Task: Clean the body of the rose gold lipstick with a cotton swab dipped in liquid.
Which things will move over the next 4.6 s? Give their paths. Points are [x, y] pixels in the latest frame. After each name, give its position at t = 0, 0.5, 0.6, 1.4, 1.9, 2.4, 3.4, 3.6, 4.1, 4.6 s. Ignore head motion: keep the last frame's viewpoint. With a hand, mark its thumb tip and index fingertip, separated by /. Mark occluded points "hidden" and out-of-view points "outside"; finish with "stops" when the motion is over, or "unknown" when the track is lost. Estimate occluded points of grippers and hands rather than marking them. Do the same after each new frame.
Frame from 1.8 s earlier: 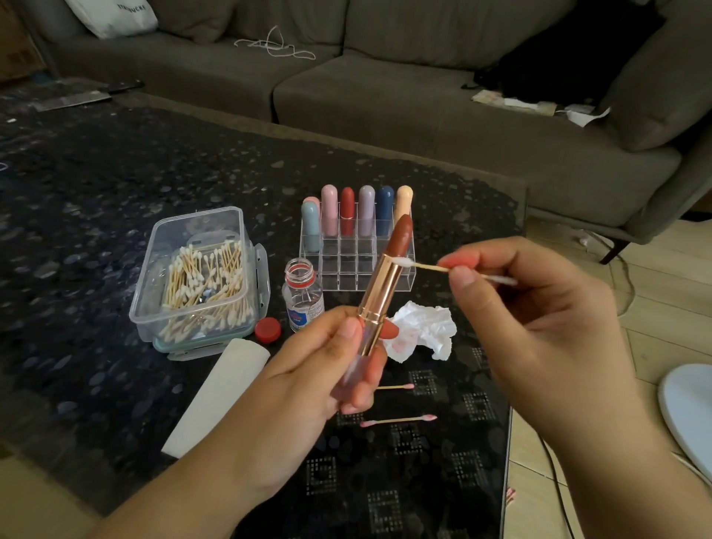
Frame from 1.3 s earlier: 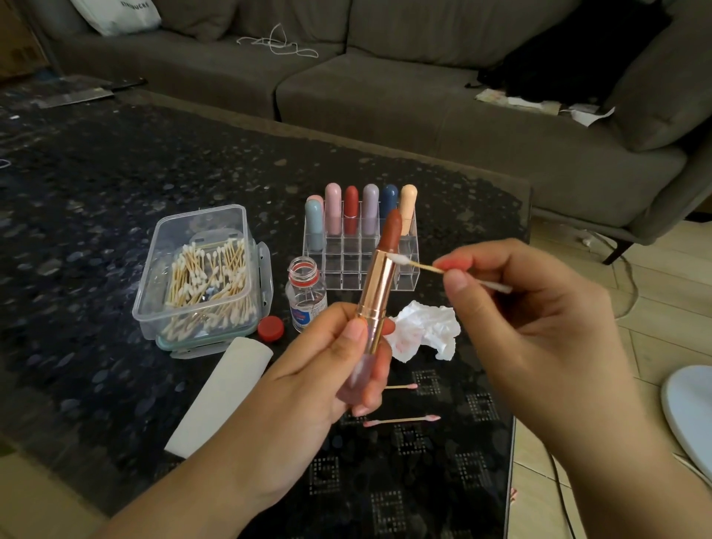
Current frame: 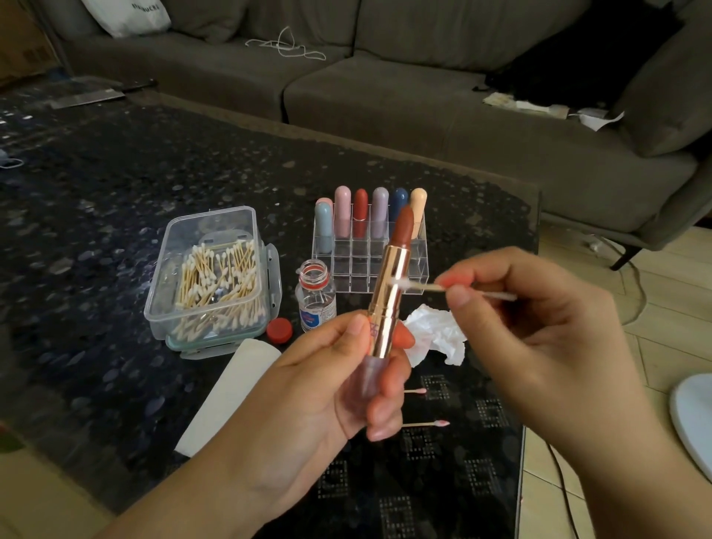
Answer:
wooden cotton swab: [454, 290] [458, 273] [457, 276] [448, 283] [439, 311] [456, 277] [445, 284] [445, 289] [458, 273] [447, 300]
left hand: [373, 324]/[425, 353] [371, 322]/[423, 350] [372, 320]/[425, 348] [391, 330]/[388, 358] [396, 335]/[399, 335] [363, 320]/[412, 333] [383, 336]/[396, 330] [383, 338]/[396, 332] [383, 335]/[400, 329] [368, 327]/[401, 340]
right hand: [440, 295]/[432, 304] [454, 282]/[437, 282] [453, 284]/[435, 286] [442, 292]/[427, 298] [431, 309]/[419, 322] [450, 282]/[436, 289] [438, 286]/[428, 296] [436, 291]/[424, 297] [449, 280]/[436, 285] [443, 298]/[431, 308]

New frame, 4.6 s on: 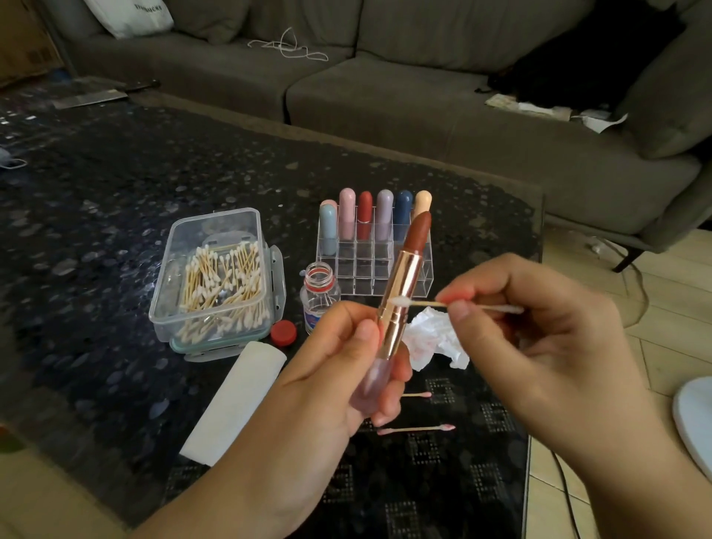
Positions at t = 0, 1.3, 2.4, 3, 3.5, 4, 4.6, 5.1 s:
rose gold lipstick: [393, 311] [386, 312] [379, 310] [374, 305] [367, 308] [365, 302] [374, 298] [377, 295]
wooden cotton swab: [457, 306] [456, 286] [448, 300] [444, 300] [430, 320] [432, 308] [434, 306] [419, 306]
left hand: [377, 333]/[411, 345] [409, 337]/[398, 327] [365, 325]/[400, 334] [380, 336]/[387, 322] [391, 332]/[363, 314] [379, 311]/[374, 312] [359, 311]/[403, 318] [390, 333]/[397, 316]
right hand: [454, 304]/[441, 314] [447, 294]/[434, 299] [438, 301]/[426, 312] [428, 303]/[420, 312] [417, 319]/[412, 328] [421, 311]/[412, 320] [429, 307]/[419, 329] [412, 311]/[404, 330]

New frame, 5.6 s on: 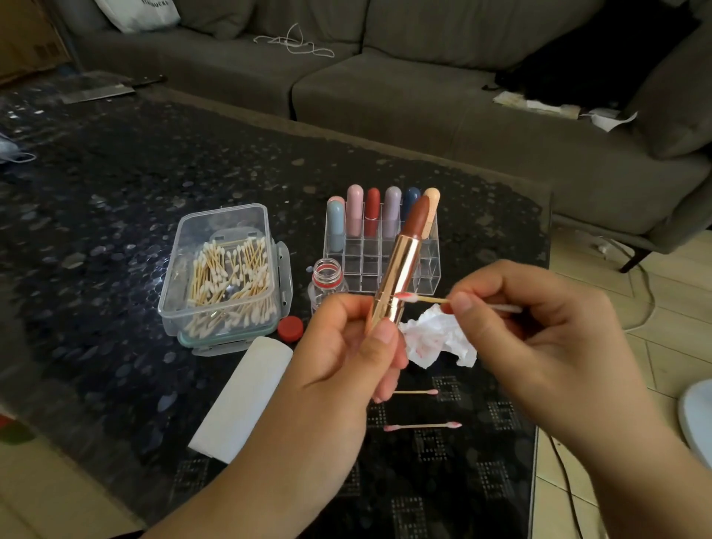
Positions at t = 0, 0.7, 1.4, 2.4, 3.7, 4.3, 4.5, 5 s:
wooden cotton swab: [458, 302] [465, 304] [472, 295] [471, 294] [447, 302] [440, 313] [441, 310] [439, 316]
left hand: [401, 326]/[415, 319] [422, 346]/[411, 338] [420, 346]/[409, 350] [393, 327]/[443, 334] [402, 310]/[419, 322] [409, 335]/[416, 311] [377, 307]/[427, 308] [383, 318]/[413, 306]
right hand: [450, 303]/[440, 326] [447, 302]/[450, 329] [465, 295]/[451, 321] [468, 295]/[452, 316] [445, 306]/[434, 321] [433, 311]/[426, 327] [436, 311]/[429, 327] [429, 316]/[424, 333]

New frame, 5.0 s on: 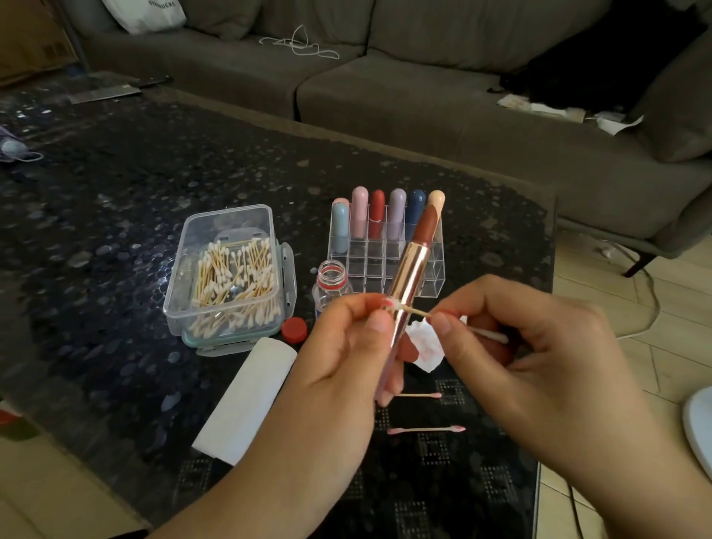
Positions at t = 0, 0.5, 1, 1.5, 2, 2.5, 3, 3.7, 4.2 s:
rose gold lipstick: [399, 302] [399, 305] [382, 296] [382, 298] [389, 293] [392, 291] [402, 302] stops
wooden cotton swab: [446, 320] [447, 320] [441, 319] [435, 319] [435, 317] [439, 313] [485, 274] [464, 295] [471, 303]
left hand: [390, 321]/[419, 310] [419, 320]/[426, 305] [379, 316]/[415, 294] [385, 292]/[416, 309] [408, 335]/[406, 308] [409, 337]/[409, 304] [402, 326]/[439, 311] [403, 330]/[439, 333] [417, 336]/[430, 334]
right hand: [435, 319]/[430, 336] [433, 318]/[428, 334] [426, 322]/[426, 339] [425, 320]/[421, 334] [431, 315]/[421, 335] [436, 312]/[422, 330] [487, 288]/[463, 285] [460, 302]/[453, 315] [458, 308]/[456, 324]

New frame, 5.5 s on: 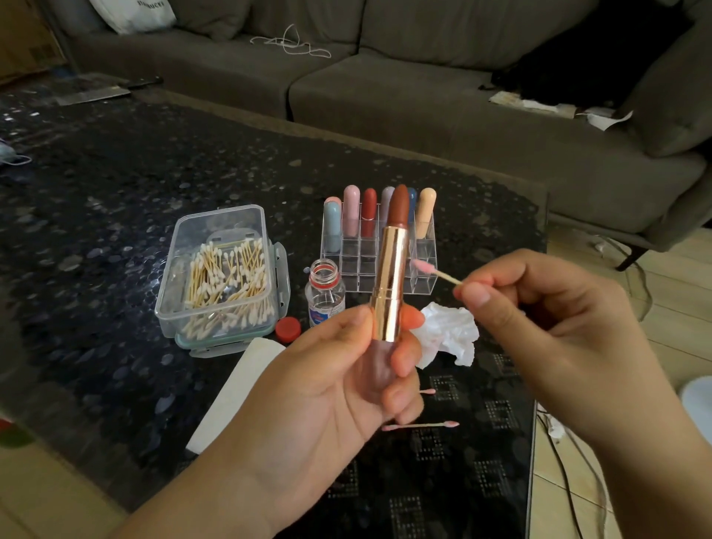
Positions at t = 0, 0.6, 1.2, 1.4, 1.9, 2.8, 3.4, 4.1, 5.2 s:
rose gold lipstick: [388, 291] [376, 320] [372, 328] [371, 329] stops
wooden cotton swab: [465, 287] [450, 353] [446, 362] [447, 362] [434, 372] [424, 377] [426, 379] [423, 399] [425, 378]
pink and gold lipstick cap: hidden hidden hidden hidden [317, 402] [333, 364] [339, 371] [344, 371] [346, 371]
left hand: [391, 312]/[434, 321] [383, 343]/[383, 331] [382, 347]/[374, 332] [381, 349]/[373, 331] [360, 400]/[352, 366] [353, 371]/[377, 353] [354, 372]/[381, 365] [356, 367]/[383, 368] [360, 360]/[385, 362]
right hand: [466, 295]/[455, 303] [446, 349]/[457, 370] [434, 353]/[440, 374] [433, 351]/[439, 371] [422, 361]/[431, 382] [418, 374]/[404, 376] [417, 378]/[407, 386] [408, 394]/[406, 408] [414, 380]/[408, 390]

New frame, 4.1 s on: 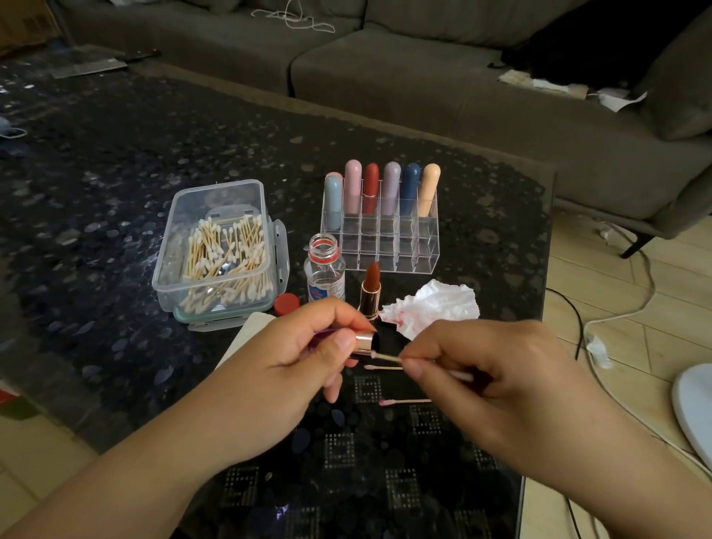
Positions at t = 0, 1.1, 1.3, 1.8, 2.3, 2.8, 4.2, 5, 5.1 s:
rose gold lipstick: [368, 301] [368, 301] [368, 301] [368, 301] [368, 301] [362, 304] [407, 333] [390, 319] [394, 317]
wooden cotton swab: [421, 366] [423, 345] [420, 352] [426, 344] [400, 374] stops
pink and gold lipstick cap: [342, 341] [343, 342] [342, 342] [326, 324] [307, 327] [312, 309] [359, 345] [348, 338] [348, 335]
left hand: [353, 337]/[381, 339] [358, 330]/[383, 334] [361, 331]/[383, 333] [342, 323]/[355, 306] [328, 328]/[330, 300] [331, 316]/[322, 300] [420, 367]/[422, 361] [418, 357]/[406, 382] [412, 359]/[414, 349]
right hand: [406, 365]/[403, 379] [413, 351]/[406, 362] [408, 354]/[408, 366] [412, 346]/[413, 354] [386, 362]/[377, 358] [360, 320]/[370, 271] [433, 282]/[392, 294] [404, 323]/[373, 308] [400, 315]/[375, 303]

